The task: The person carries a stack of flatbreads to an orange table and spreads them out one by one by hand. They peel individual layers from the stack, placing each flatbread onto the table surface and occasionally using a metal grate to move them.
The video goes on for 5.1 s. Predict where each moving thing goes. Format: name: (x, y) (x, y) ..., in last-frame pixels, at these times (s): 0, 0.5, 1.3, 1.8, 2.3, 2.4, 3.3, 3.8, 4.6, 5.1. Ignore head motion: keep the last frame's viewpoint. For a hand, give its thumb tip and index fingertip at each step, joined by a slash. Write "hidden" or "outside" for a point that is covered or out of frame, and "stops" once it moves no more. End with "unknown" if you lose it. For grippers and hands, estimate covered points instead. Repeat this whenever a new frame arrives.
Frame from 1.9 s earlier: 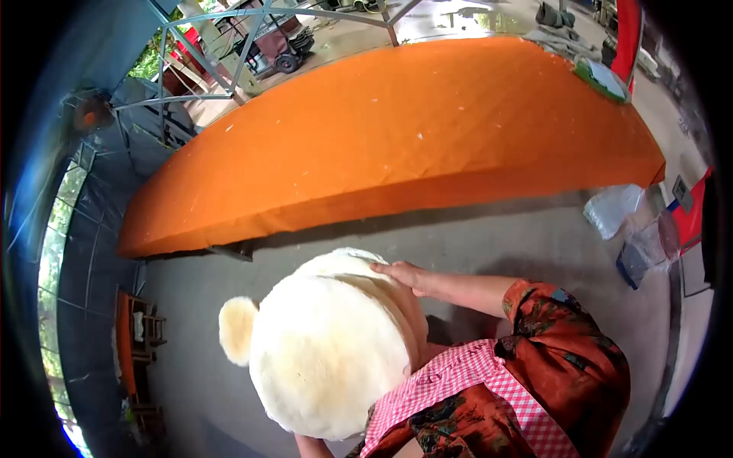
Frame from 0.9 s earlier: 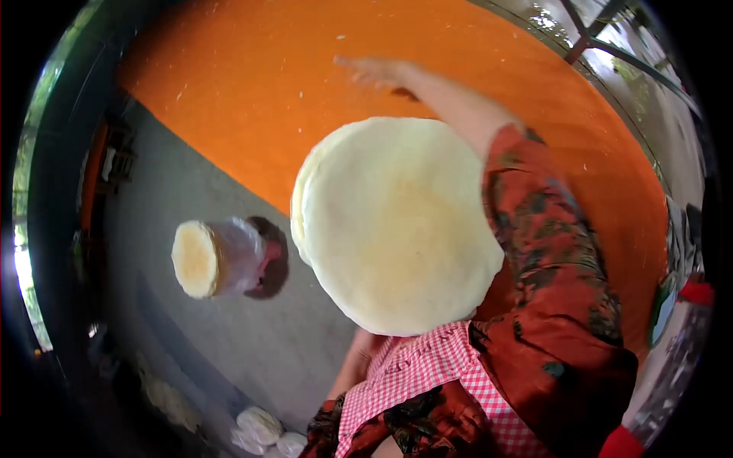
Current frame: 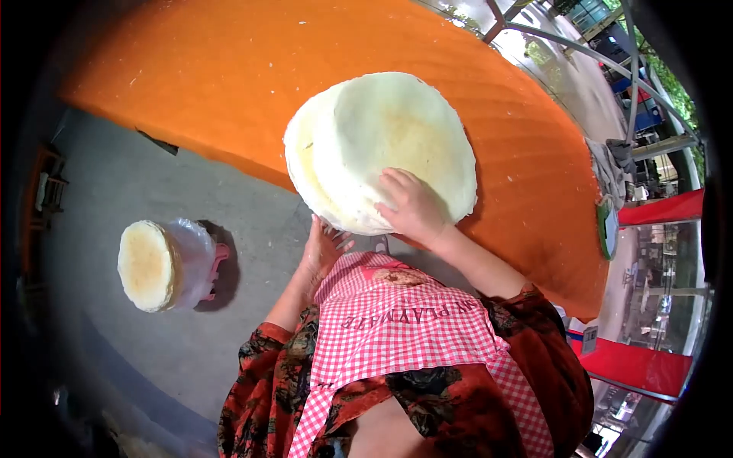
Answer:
stack of flatbreads: (378, 155) (392, 166) (383, 161) (389, 165) (385, 160) (381, 158) (375, 151) (361, 133) (281, 107) (273, 104)
thin round flatbread: (399, 143) (422, 102) (541, 199) stops
thin round flatbread: hidden hidden (387, 152) (395, 104) (550, 139) stops
thin round flatbread: hidden hidden hidden hidden hidden hidden (381, 157) (373, 147) (464, 149) (455, 156)
left hand: (314, 215)/(337, 216) (302, 204)/(320, 205) (301, 208)/(316, 208) (306, 209)/(318, 207) (306, 206)/(322, 207) (304, 201)/(322, 202) (295, 150)/(307, 152) (286, 109)/(299, 114) (215, 88)/(231, 98) (213, 93)/(226, 101)
right hand: (380, 206)/(385, 178) (484, 135)/(482, 136) (380, 206)/(380, 180) (483, 124)/(481, 122) (544, 143)/(545, 142) (454, 163)/(458, 155) (347, 159)/(354, 144) (320, 111)/(329, 103) (343, 56)/(380, 39) (228, 113)/(237, 104)

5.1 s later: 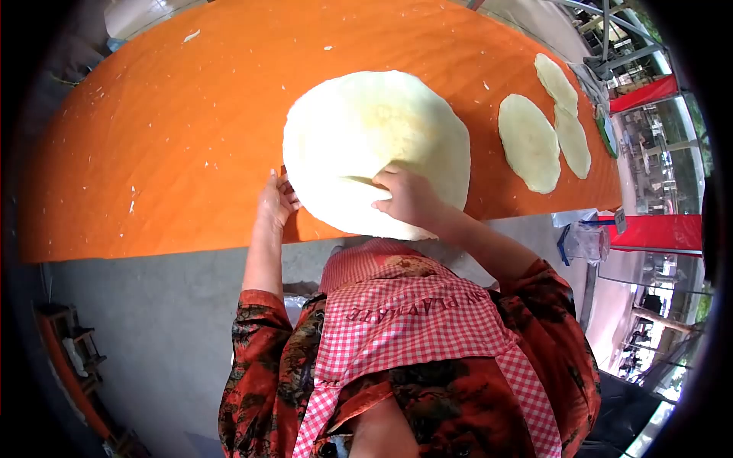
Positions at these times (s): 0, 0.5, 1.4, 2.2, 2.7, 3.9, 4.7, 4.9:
stack of flatbreads: (376, 156) (372, 162) (381, 144) (232, 137) (223, 140) (233, 136) (241, 138) (242, 138)
thin round flatbread: (381, 149) (417, 98) (493, 62) stops
thin round flatbread: hidden hidden hidden hidden (232, 127) (446, 104) stops
thin round flatbread: hidden hidden hidden hidden hidden (258, 127) (316, 28) (362, 19)
left hand: (272, 170)/(294, 173) (268, 174)/(286, 175) (283, 161)/(294, 163) (208, 219)/(219, 213) (209, 222)/(212, 221) (208, 218)/(219, 214) stops
right hand: (378, 204)/(379, 186) (482, 72)/(474, 65) (468, 215)/(438, 194) (217, 152)/(225, 115) (205, 185)/(205, 158) (221, 186)/(212, 152) outside outside

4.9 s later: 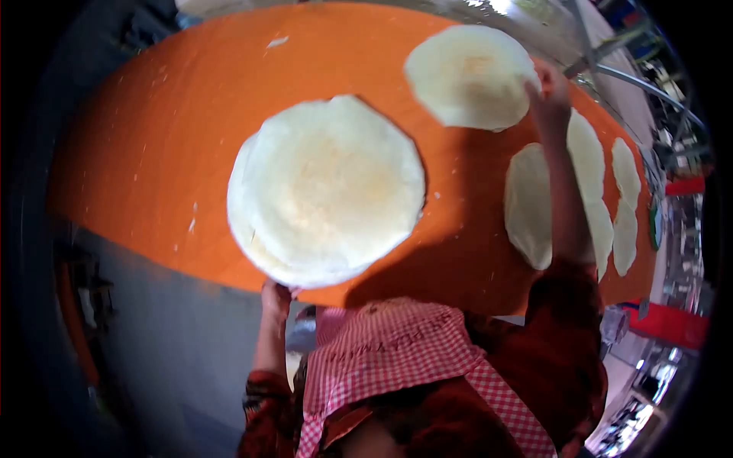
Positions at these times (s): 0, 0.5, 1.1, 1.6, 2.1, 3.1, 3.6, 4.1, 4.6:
stack of flatbreads: (325, 190) (280, 189) (251, 194) (255, 195) (251, 198) (200, 192) (173, 206) (169, 209) (178, 206)
thin round flatbread: hidden (320, 174) (439, 185) (431, 199) stops
thin round flatbread: hidden hidden hidden (302, 183) (348, 135) (347, 67) stops
thin round flatbread: hidden hidden hidden hidden hidden (155, 205) (131, 219) (148, 210) (236, 229)
left hand: (275, 271)/(287, 266) (218, 237)/(225, 236) (193, 230)/(200, 227) (194, 230)/(201, 222) (195, 229)/(201, 227) (153, 208)/(156, 211) (135, 223)/(140, 224) stops
right hand: (525, 75)/(538, 62) (237, 241)/(237, 216) (482, 221)/(497, 213) (200, 229)/(208, 215) (274, 71)/(275, 69) (137, 218)/(142, 196) (121, 230)/(128, 219) (145, 209)/(157, 205) (236, 266)/(247, 250)

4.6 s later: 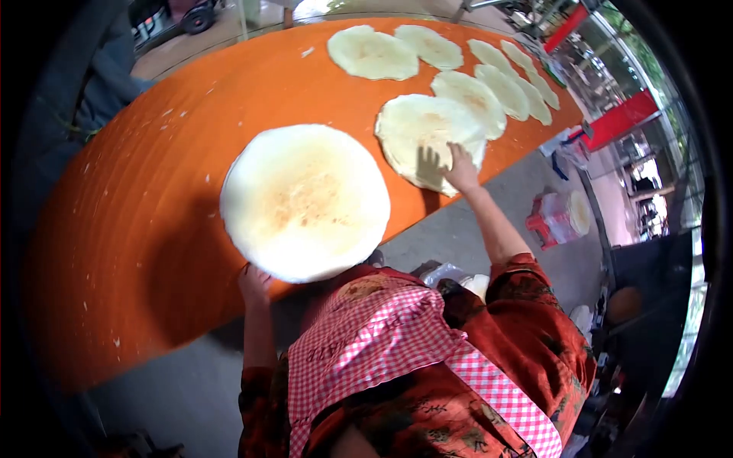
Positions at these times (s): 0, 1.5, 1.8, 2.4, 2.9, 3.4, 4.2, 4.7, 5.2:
thin round flatbread: hidden hidden hidden hidden (423, 142) (424, 142) (450, 124) (474, 50) (317, 77)
left hand: (251, 260)/(256, 258) (250, 268)/(255, 265) (338, 230)/(346, 235) (410, 184)/(406, 185) (417, 169)/(414, 169) (419, 166)/(418, 164) (410, 171)/(401, 169) (428, 193)/(419, 189) (260, 303)/(262, 298)
right hand: (441, 170)/(450, 143) (439, 152)/(444, 139) (422, 176)/(422, 168) (421, 180)/(422, 175) (431, 166)/(432, 166) (418, 163)/(423, 158) (478, 100)/(477, 100) (457, 8)/(457, 9) (345, 119)/(349, 123)

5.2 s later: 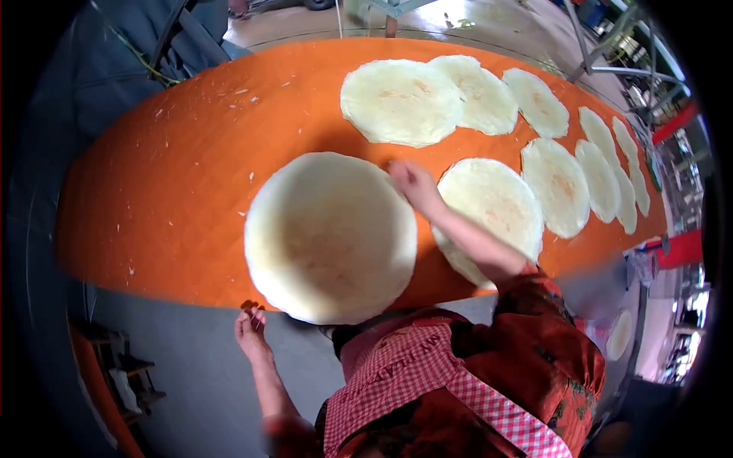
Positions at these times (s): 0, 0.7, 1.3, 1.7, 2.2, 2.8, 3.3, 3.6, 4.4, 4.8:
stack of flatbreads: (330, 238) (311, 234) (195, 217) (206, 216) (153, 223) (156, 233) (169, 233) (161, 233) (172, 234) (169, 237)
thin round flatbread: (401, 103) (401, 103) (396, 99) (346, 120) (338, 124) stops
thin round flatbread: hidden hidden hidden hidden (158, 219) (159, 229) (249, 189) (236, 220) stops
thin round flatbread: hidden hidden hidden hidden hidden hidden hidden hidden (184, 230) (216, 118)
left hand: (244, 315)/(248, 311) (238, 256)/(243, 258) (157, 256)/(170, 255) (164, 265)/(172, 261) (123, 248)/(126, 246) (124, 256)/(128, 255) (131, 257)/(136, 256) (128, 256)/(133, 256) (132, 261)/(137, 259) (124, 250)/(133, 249)
right hand: (395, 171)/(398, 177) (368, 264)/(380, 267) (365, 131)/(375, 114) (310, 179)/(305, 159) (113, 258)/(115, 242) (118, 262)/(120, 262) (200, 236)/(219, 231) (111, 266)/(114, 251) (125, 262)/(129, 262) (177, 65)/(184, 51)

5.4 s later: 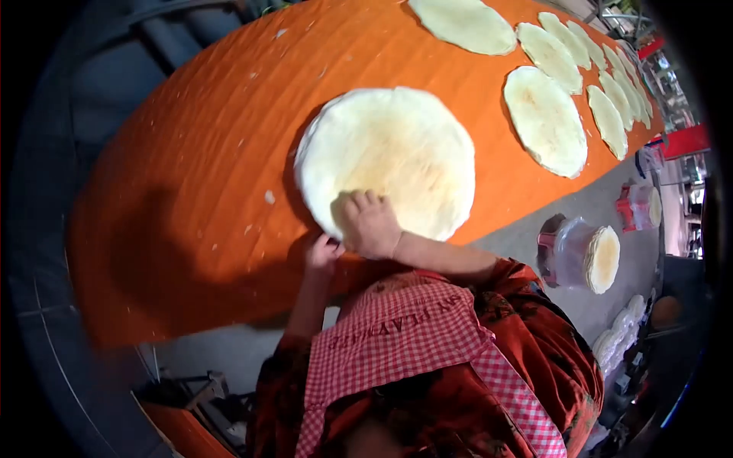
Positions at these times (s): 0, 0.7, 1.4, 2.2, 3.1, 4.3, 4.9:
stack of flatbreads: (385, 169) (321, 213) (325, 214) (300, 223) (295, 228) (298, 225) (299, 222)
thin round flatbread: (389, 165) (414, 149) (471, 166) (471, 166) (471, 166) (478, 161) (489, 113)
thin round flatbread: hidden hidden (350, 192) (308, 213) (313, 209) (390, 46) (390, 46)
left hand: (331, 236)/(337, 230) (265, 250)/(278, 249) (264, 255)/(274, 252) (240, 273)/(248, 268) stops
right hand: (347, 240)/(350, 199) (478, 134)/(479, 132) (289, 283)/(288, 256) (251, 285)/(258, 271) (244, 276)/(246, 267) (525, 183)/(529, 191) (542, 70)/(546, 67)

